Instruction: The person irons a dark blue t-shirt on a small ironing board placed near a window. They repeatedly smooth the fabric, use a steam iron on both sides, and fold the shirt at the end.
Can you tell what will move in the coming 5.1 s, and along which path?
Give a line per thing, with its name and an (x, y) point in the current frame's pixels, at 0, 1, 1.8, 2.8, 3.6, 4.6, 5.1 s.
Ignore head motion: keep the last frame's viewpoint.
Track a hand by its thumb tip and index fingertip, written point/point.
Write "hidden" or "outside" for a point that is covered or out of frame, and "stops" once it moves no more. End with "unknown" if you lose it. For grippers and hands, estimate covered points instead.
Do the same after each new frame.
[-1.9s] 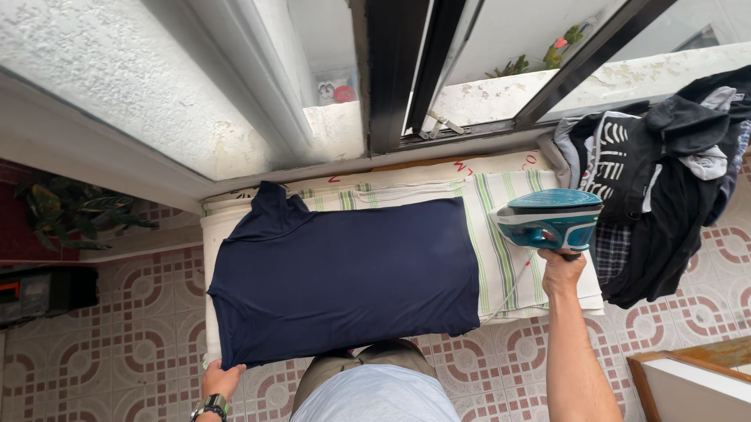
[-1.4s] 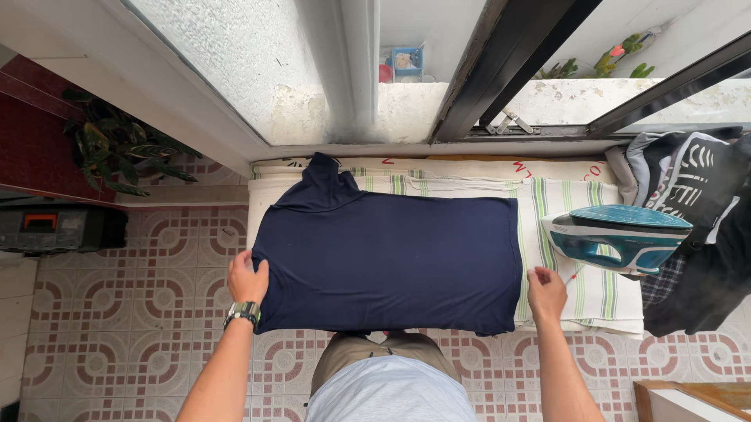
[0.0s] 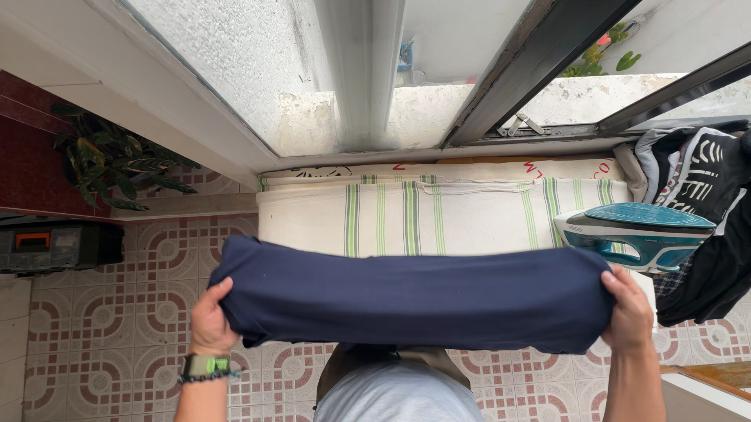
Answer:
dark blue t-shirt: (411, 299) (395, 243) (396, 250) (405, 258) outside (398, 273) (388, 282)
left hand: (229, 276)/(248, 263) (319, 324)/(313, 332) (317, 334)/(316, 331) (328, 357)/(333, 354) outside (280, 213)/(267, 206) (294, 351)/(275, 343)
right hand: (605, 274)/(592, 268) (518, 293)/(525, 304) (527, 322)/(530, 316) (534, 327)/(541, 309) outside (530, 214)/(536, 209) (492, 344)/(506, 346)

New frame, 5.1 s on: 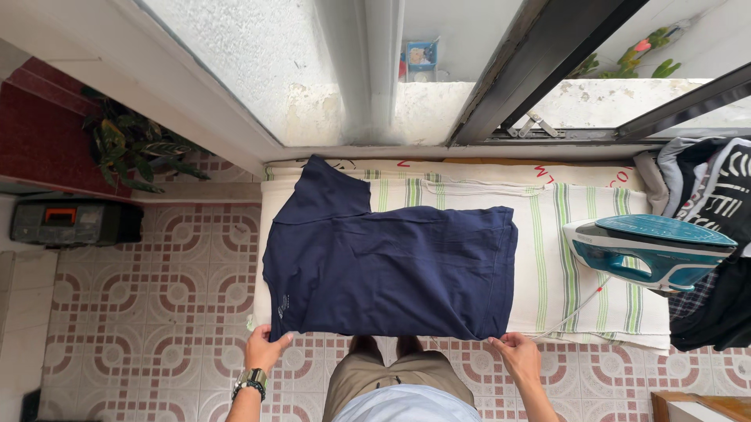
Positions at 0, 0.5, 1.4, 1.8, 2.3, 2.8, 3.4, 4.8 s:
dark blue t-shirt: (387, 270) (390, 285) (389, 261) (387, 256) (390, 255) (382, 258) stops
left hand: (290, 333)/(271, 324) (277, 342)/(265, 339) (294, 189)/(289, 191) (314, 174)/(301, 171) (313, 168)/(301, 157) (315, 273)/(309, 265) (317, 281)/(312, 273) (345, 173)/(343, 168)
right hand: (489, 338)/(503, 340) (521, 342)/(528, 343) (523, 207)/(528, 211) (512, 204)/(525, 206) (528, 215)/(535, 212) (498, 325)/(503, 322) (510, 327)/(517, 331) (505, 212)/(501, 212)

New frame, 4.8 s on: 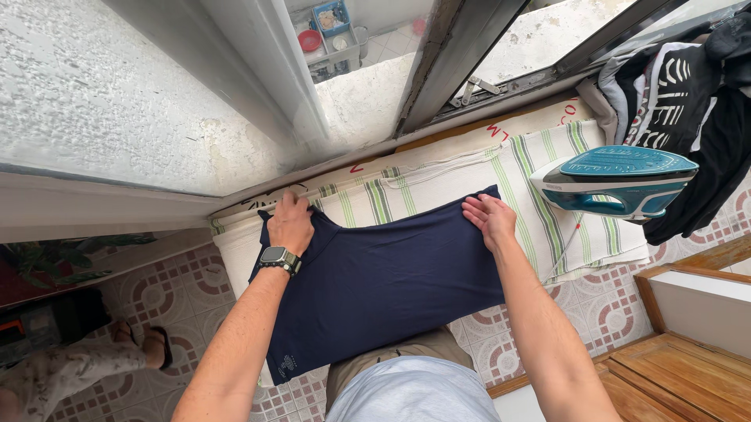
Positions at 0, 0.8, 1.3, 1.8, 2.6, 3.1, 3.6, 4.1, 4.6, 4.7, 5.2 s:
dark blue t-shirt: (378, 284) (387, 283) (389, 283) (393, 283) (376, 289) (360, 284) (366, 283) (378, 278) (386, 281) (392, 284) (397, 289)
teal and white steam iron: (616, 183) (616, 183) (616, 183) (621, 179) (438, 310) (367, 299) (414, 293) (497, 254) (487, 270) (475, 266) (474, 274)
left hand: (309, 212)/(306, 207) (361, 260)/(356, 239) (388, 284)/(372, 244) (373, 297)/(356, 272) (284, 254)/(256, 249) (282, 229)/(269, 226) (335, 239)/(336, 222) (334, 229)/(327, 229) stops
right hand: (482, 196)/(478, 196) (506, 247)/(511, 249) (489, 212)/(489, 202) (591, 206)/(619, 205) (451, 307)/(454, 296) (372, 286)/(388, 288) (419, 277)/(431, 280) (502, 230)/(506, 245) (483, 250)/(490, 258) (470, 246)/(478, 253) (461, 271)/(472, 262)

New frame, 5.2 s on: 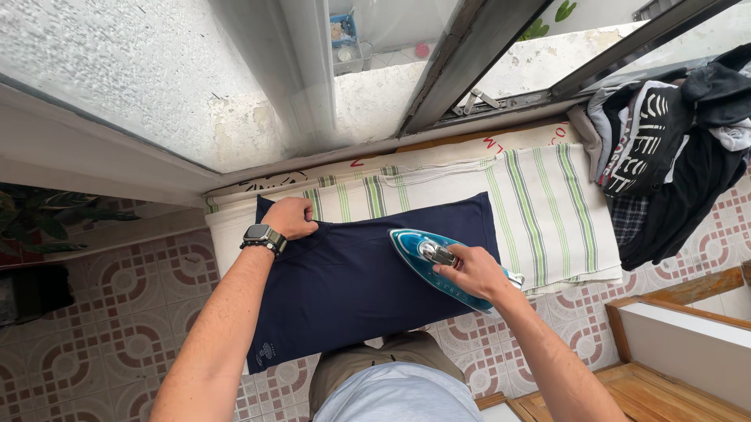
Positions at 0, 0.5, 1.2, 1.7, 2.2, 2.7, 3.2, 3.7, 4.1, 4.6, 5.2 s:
dark blue t-shirt: (370, 279) (371, 277) (359, 285) (348, 285) (338, 290) (328, 294) (323, 292) (326, 286) (314, 288) (336, 283) (343, 280)
teal and white steam iron: (446, 265) (431, 233) (389, 254) (299, 307) (279, 314) (290, 314) (265, 319) (263, 315) (322, 306) (335, 301) (306, 270)
left hand: (311, 223)/(303, 220) (305, 220)/(304, 215) (301, 219)/(299, 210) (243, 285)/(229, 275) (236, 325)/(236, 321) (228, 316)/(231, 322) (212, 298)/(214, 297) (239, 253)/(232, 247) (239, 237)/(235, 238) (302, 217)/(306, 212) (300, 217)/(296, 213)
right hand: (434, 265)/(446, 259) (417, 242)/(428, 231) (376, 259)/(390, 251) (297, 312)/(313, 298) (280, 312)/(295, 297) (291, 316)/(305, 297) (269, 317)/(287, 304) (270, 320)/(289, 307) (323, 302)/(339, 294) (350, 282)/(356, 289) (318, 246)/(325, 255)

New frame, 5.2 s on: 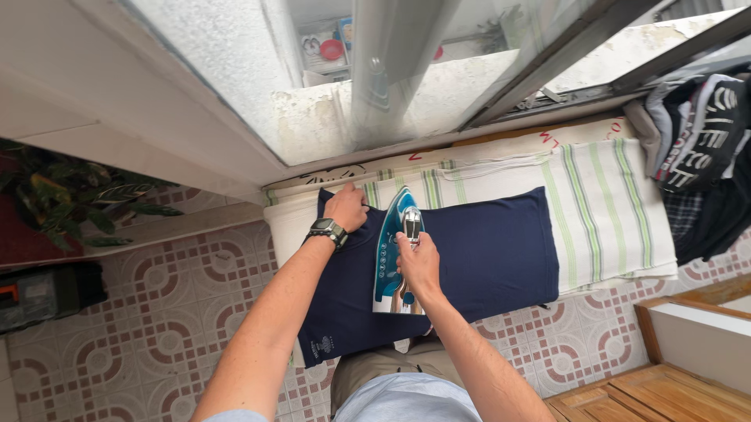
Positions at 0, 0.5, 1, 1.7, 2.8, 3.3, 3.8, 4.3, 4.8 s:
dark blue t-shirt: (425, 267) (439, 266) (455, 262) (449, 265) (416, 271) (417, 271) (420, 276) (420, 272) (420, 270)
teal and white steam iron: (401, 254) (509, 248) (565, 225) (435, 307) (356, 329) (352, 311) (428, 305) (437, 290) (441, 262)
left hand: (367, 208)/(363, 204) (364, 206)/(363, 202) (362, 206)/(361, 202) (327, 232)/(318, 219) (315, 374)/(296, 362) (305, 377)/(290, 365) (300, 334)/(289, 328) (296, 316)/(294, 319) (295, 315)/(295, 320)
right hand: (400, 234)/(404, 242) (509, 233)/(511, 239) (568, 212)/(569, 221) (425, 334)/(431, 320) (339, 348)/(351, 334) (333, 330)/(342, 313) (417, 311)/(425, 301) (424, 296)/(431, 288) (425, 266)/(432, 254)

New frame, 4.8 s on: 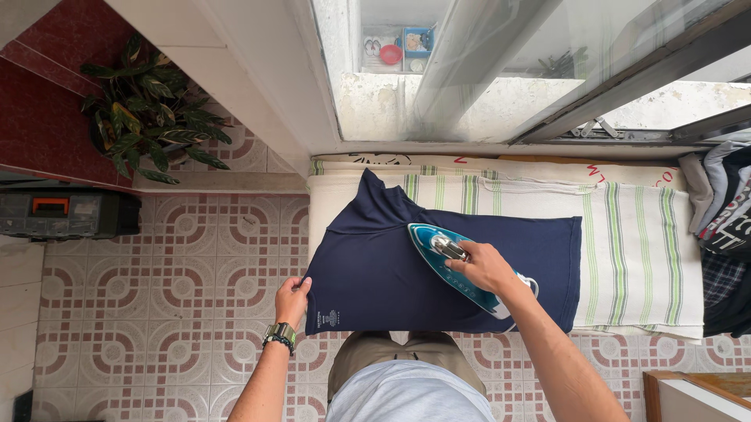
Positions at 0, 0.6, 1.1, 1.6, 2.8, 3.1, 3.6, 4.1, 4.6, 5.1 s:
dark blue t-shirt: (440, 267) (442, 269) (446, 265) (453, 267) (455, 274) (451, 272) (440, 270) (443, 279) (430, 267) (425, 271)
teal and white steam iron: (462, 265) (477, 270) (487, 265) (477, 273) (549, 288) (592, 280) (494, 299) (360, 282) (432, 304) (579, 308)
left hand: (309, 278)/(308, 284) (310, 274)/(303, 276) (418, 208)/(423, 198) (410, 199)/(404, 197) (408, 197)/(404, 195) (407, 197)/(403, 195) (307, 289)/(294, 286) (309, 347)/(307, 343) (305, 338)/(302, 336) (310, 331)/(304, 327)
right hand: (446, 264)/(455, 255) (474, 255)/(479, 264) (485, 251)/(488, 260) (465, 261)/(474, 263) (552, 277)/(557, 279) (602, 262)/(602, 276) (487, 298)/(492, 289) (336, 291)/(349, 280) (417, 309)/(428, 306) (591, 292)/(590, 305)

